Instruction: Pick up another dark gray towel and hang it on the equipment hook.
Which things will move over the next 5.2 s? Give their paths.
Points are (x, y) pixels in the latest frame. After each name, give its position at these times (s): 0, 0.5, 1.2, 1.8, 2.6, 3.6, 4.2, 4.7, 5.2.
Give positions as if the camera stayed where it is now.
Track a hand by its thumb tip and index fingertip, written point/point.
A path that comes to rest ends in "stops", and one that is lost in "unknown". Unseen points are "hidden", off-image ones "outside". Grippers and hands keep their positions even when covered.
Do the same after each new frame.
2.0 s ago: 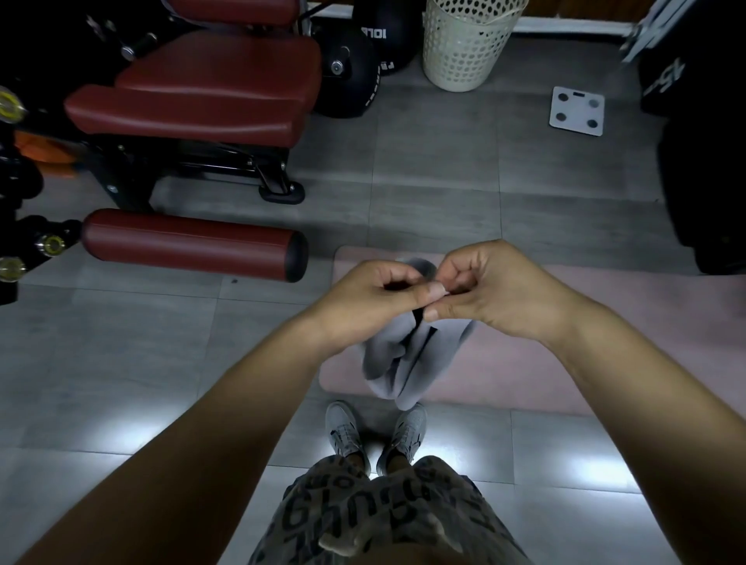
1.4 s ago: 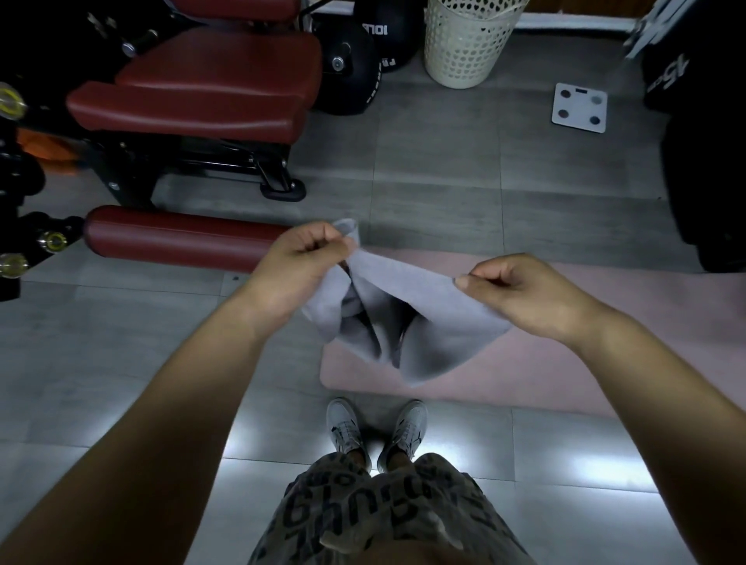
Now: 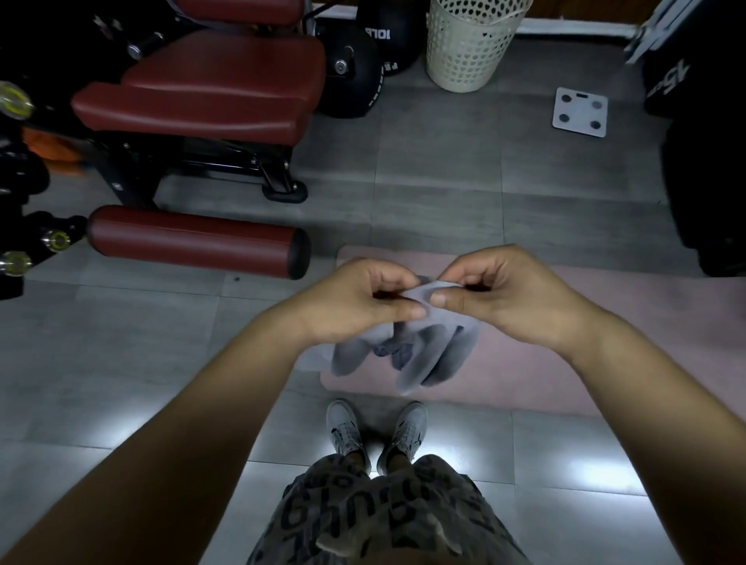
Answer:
light gray towel: (414, 330) (414, 313) (409, 317) (397, 325) (401, 322) (422, 326) (392, 304) (375, 293) (369, 290)
left hand: (419, 314)/(428, 304) (361, 257)/(364, 241) (403, 289)/(400, 271) (415, 271)/(415, 284) (390, 280)/(384, 276) (404, 294)/(408, 283) (292, 223)/(300, 214) (243, 232)/(249, 224) (231, 245)/(229, 240)
right hand: (429, 299)/(433, 303) (456, 308)/(493, 322) (454, 288)/(474, 309) (447, 320)/(420, 278) (418, 288)/(421, 290) (415, 266)/(431, 291) (462, 331)/(488, 336) (517, 310)/(514, 307) (486, 279)/(467, 286)

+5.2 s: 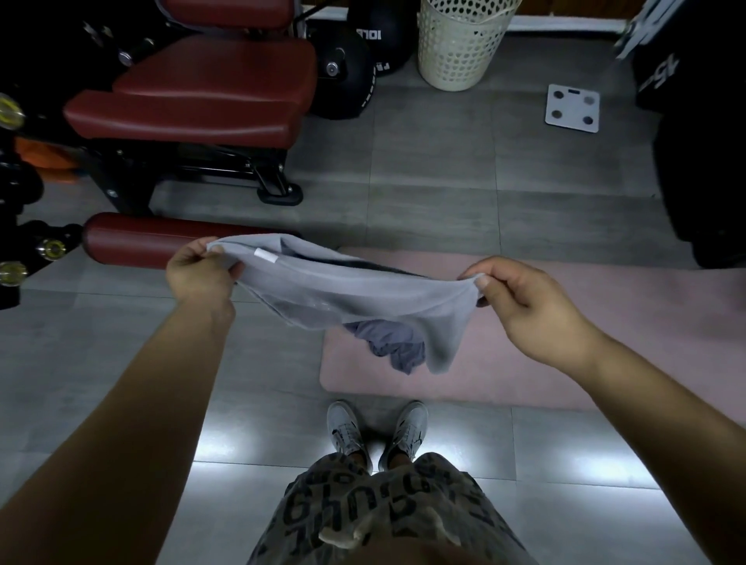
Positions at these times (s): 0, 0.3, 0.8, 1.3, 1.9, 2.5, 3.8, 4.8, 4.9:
light gray towel: (364, 291) (343, 312) (349, 297) (349, 285) (344, 300) (379, 293) (395, 294) (376, 279) (375, 270)
left hand: (226, 251)/(223, 246) (230, 254)/(222, 245) (210, 265)/(203, 258) (198, 252)/(194, 242) (185, 259)/(181, 253) (235, 276)/(227, 268) (394, 305)/(398, 279) (288, 233)/(297, 223) (279, 232)/(287, 223)
right hand: (478, 278)/(460, 286) (439, 307)/(450, 328) (503, 324)/(491, 316) (505, 284)/(513, 283) (500, 290)/(500, 282) (508, 245)/(514, 241) (414, 297)/(403, 296) (458, 266)/(463, 271) (461, 251)/(461, 255)

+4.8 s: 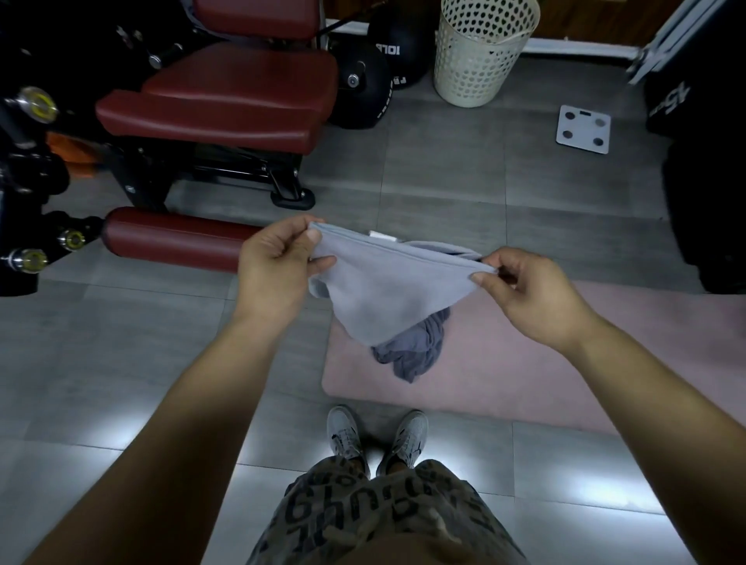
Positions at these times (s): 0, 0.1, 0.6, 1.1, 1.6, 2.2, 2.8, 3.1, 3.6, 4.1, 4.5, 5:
light gray towel: (394, 282) (394, 274) (415, 280) (423, 296) (384, 297) (375, 302) (411, 330) (417, 340) (397, 323) (417, 343) (403, 297) (388, 304)
left hand: (313, 233)/(323, 224) (304, 232)/(312, 224) (299, 236)/(314, 232) (388, 309)/(359, 251) (365, 282)/(391, 281) (311, 222)/(347, 223) (325, 265)/(392, 273) (392, 299)/(411, 298) (407, 285)/(441, 305) (387, 281)/(424, 300) (384, 254)/(401, 279) (347, 242)/(371, 273)
right hand: (473, 274)/(478, 279) (478, 259)/(478, 263) (479, 233)/(490, 222) (487, 229)/(499, 239) (442, 335)/(427, 313) (447, 328)/(423, 302) (476, 275)/(460, 250) (469, 278)/(498, 246) (408, 316)/(414, 316) (427, 296)/(420, 302) (421, 320)/(422, 330) (424, 299)/(430, 326)

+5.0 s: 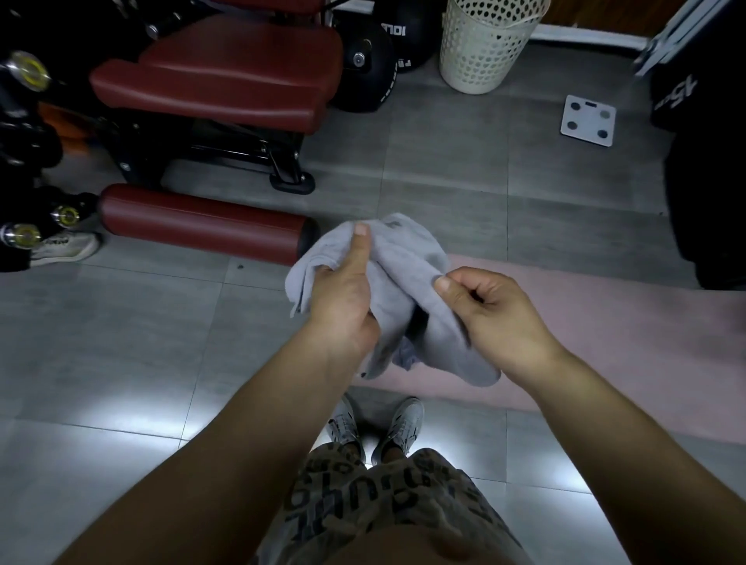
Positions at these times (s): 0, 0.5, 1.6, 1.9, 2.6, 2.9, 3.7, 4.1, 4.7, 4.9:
light gray towel: (399, 285) (399, 293) (404, 301) (397, 302) (409, 294) (418, 280) (659, 277) outside outside outside
left hand: (358, 221)/(380, 254) (369, 243)/(394, 276) (359, 256)/(377, 264) (347, 275)/(353, 260) (344, 255)/(354, 247) (345, 259)/(365, 243) (587, 249)/(577, 235) (691, 197)/(689, 189) outside outside
right hand: (436, 281)/(441, 308) (425, 289)/(433, 291) (473, 270)/(458, 276) (471, 279)/(465, 259) (466, 280)/(470, 272) (483, 286)/(479, 272) (713, 292)/(718, 290) outside outside outside

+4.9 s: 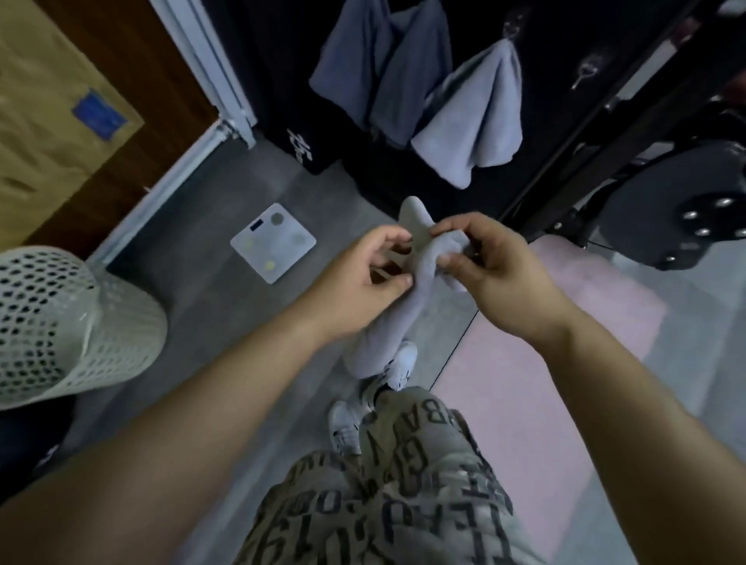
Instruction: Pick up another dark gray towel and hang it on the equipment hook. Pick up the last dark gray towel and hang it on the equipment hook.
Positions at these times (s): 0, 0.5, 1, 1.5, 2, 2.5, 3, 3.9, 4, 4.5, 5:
light gray towel: (417, 280) (498, 205) (517, 171) (548, 156) (540, 166) (540, 168) (528, 176) (522, 165) (522, 165) (522, 165) hidden
left hand: (407, 280)/(414, 246) (514, 158)/(518, 138) (539, 98)/(525, 92) (548, 86)/(561, 79) (549, 113)/(557, 101) (538, 127)/(562, 92) (560, 101)/(560, 96) (519, 192)/(524, 190) (518, 223)/(524, 219) (583, 462)/(606, 458) outside
right hand: (441, 253)/(431, 237) (528, 130)/(523, 115) (574, 100)/(585, 94) (601, 106)/(597, 85) (577, 105)/(576, 95) (578, 114)/(579, 87) (552, 127)/(573, 104) (516, 251)/(536, 241) (507, 284)/(528, 279) (475, 499)/(504, 528) outside

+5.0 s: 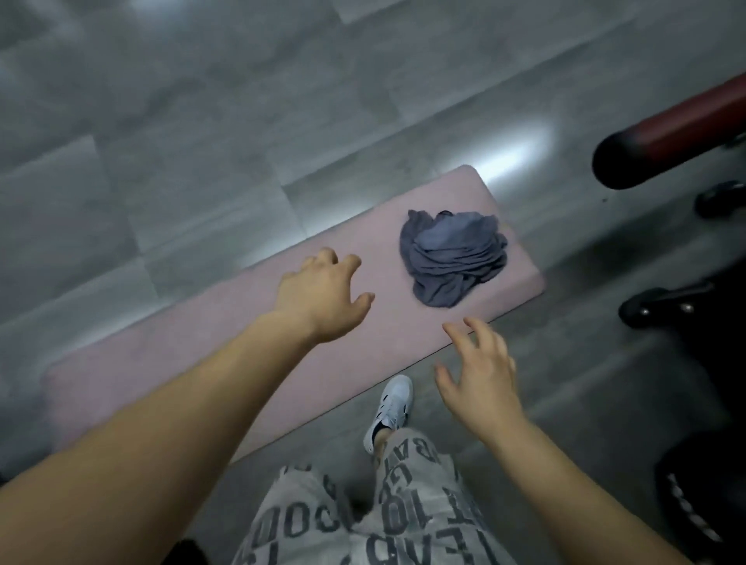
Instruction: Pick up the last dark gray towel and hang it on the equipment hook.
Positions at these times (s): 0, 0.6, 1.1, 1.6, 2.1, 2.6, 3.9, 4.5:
dark gray towel: (451, 254) (451, 254) (451, 254) (451, 254) (451, 254) (455, 246) (539, 82) (539, 64)
left hand: (371, 290)/(355, 262) (405, 66)/(408, 60) (452, 55)/(462, 60) (468, 157)/(477, 163) (472, 231)/(495, 241) (479, 219)/(482, 220) outside outside
right hand: (437, 365)/(447, 328) (433, 150)/(454, 146) (440, 91)/(459, 108) (444, 180)/(458, 194) (460, 223)/(466, 246) (466, 222)/(461, 226) outside outside

